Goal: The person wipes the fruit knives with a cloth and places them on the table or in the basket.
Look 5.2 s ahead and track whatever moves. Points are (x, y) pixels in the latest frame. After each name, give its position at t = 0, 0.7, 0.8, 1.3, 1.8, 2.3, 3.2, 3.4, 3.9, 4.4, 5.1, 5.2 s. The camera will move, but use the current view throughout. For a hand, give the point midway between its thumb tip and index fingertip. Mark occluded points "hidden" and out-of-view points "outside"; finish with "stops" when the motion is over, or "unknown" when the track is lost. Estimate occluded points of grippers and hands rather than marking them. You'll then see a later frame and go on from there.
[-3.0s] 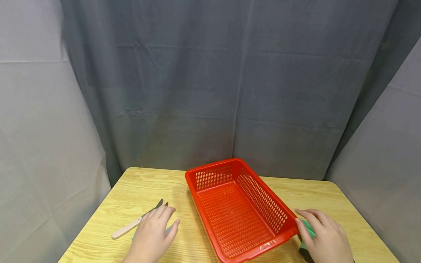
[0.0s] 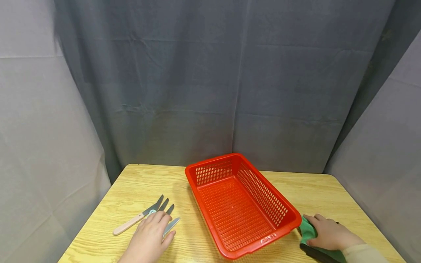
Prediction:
green cloth with black edge: (313, 240) (312, 236) (311, 236) (311, 236) (311, 235) (312, 235) (316, 230) (316, 229) (317, 225) (319, 222) (323, 221) (322, 220)
left hand: (181, 225) (180, 228) (180, 229) (180, 230) (180, 231) (180, 232) (179, 232) (179, 233) (173, 232) (167, 241) stops
right hand: (307, 227) (307, 227) (308, 228) (308, 230) (310, 232) (311, 230) (318, 222) (317, 218) (320, 210) (323, 208) (329, 206) (329, 206)

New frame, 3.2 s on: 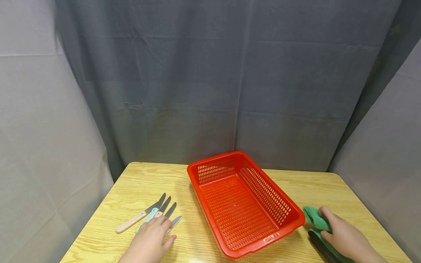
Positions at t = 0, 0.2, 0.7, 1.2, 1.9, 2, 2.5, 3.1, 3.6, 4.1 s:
green cloth with black edge: (320, 230) (320, 229) (322, 225) (324, 221) (326, 221) (326, 220) (326, 217) (326, 217) (323, 217) (319, 212)
fruit knife with light blue handle: (170, 229) (170, 229) (170, 229) (170, 229) (164, 235) (164, 235) (163, 233) (160, 220) (159, 198) (174, 189)
left hand: (182, 231) (181, 231) (176, 230) (170, 239) (168, 241) (168, 242) (169, 232) (168, 221) (165, 201) (177, 193)
right hand: (321, 222) (321, 217) (324, 209) (327, 208) (333, 206) (334, 205) (336, 205) (337, 205) (334, 205) (330, 199)

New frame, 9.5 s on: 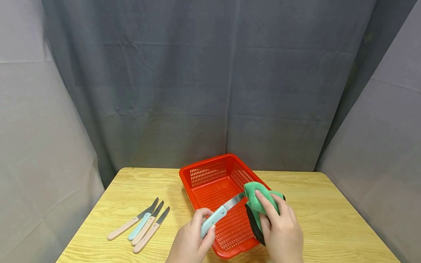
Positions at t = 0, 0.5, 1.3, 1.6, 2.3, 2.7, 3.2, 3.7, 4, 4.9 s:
green cloth with black edge: (260, 207) (257, 208) (244, 213) (251, 211) (268, 207) (263, 208) (260, 209) (258, 210) (247, 213) (241, 215)
fruit knife with light blue handle: (222, 212) (219, 210) (221, 213) (222, 213) (215, 208) (209, 203) (211, 205) (212, 205) (214, 207) (218, 213)
left hand: (219, 217) (219, 217) (219, 219) (219, 220) (214, 214) (211, 210) (212, 213) (212, 213) (214, 216) (221, 220)
right hand: (264, 200) (262, 204) (247, 210) (255, 207) (273, 200) (269, 201) (265, 202) (261, 204) (252, 209) (242, 213)

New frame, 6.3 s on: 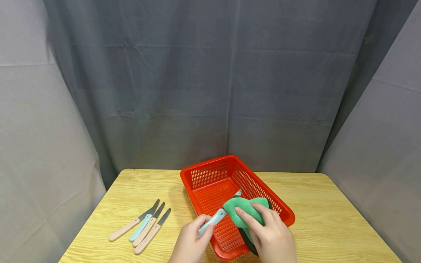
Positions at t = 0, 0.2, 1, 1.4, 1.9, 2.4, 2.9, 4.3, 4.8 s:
green cloth with black edge: (245, 216) (241, 218) (252, 213) (260, 211) (241, 218) (244, 216) (259, 211) (266, 211) (266, 212)
fruit knife with light blue handle: (220, 214) (218, 216) (222, 216) (220, 214) (217, 216) (221, 216) (222, 217) (221, 199) (228, 206)
left hand: (222, 221) (222, 221) (223, 225) (222, 224) (221, 222) (222, 224) (223, 225) (220, 203) (227, 206)
right hand: (246, 215) (241, 218) (255, 210) (262, 207) (242, 217) (245, 214) (262, 208) (270, 206) (270, 206)

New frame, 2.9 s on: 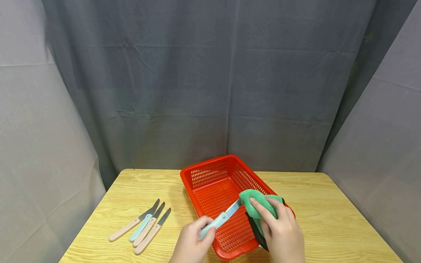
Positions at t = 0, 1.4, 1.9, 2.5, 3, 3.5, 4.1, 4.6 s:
fruit knife with light blue handle: (222, 217) (221, 199) (228, 206) (229, 214) (237, 218) (241, 218) stops
left hand: (224, 225) (220, 202) (227, 206) (228, 212) (228, 208) (217, 197) (173, 208) (165, 227)
right hand: (262, 208) (270, 205) stops

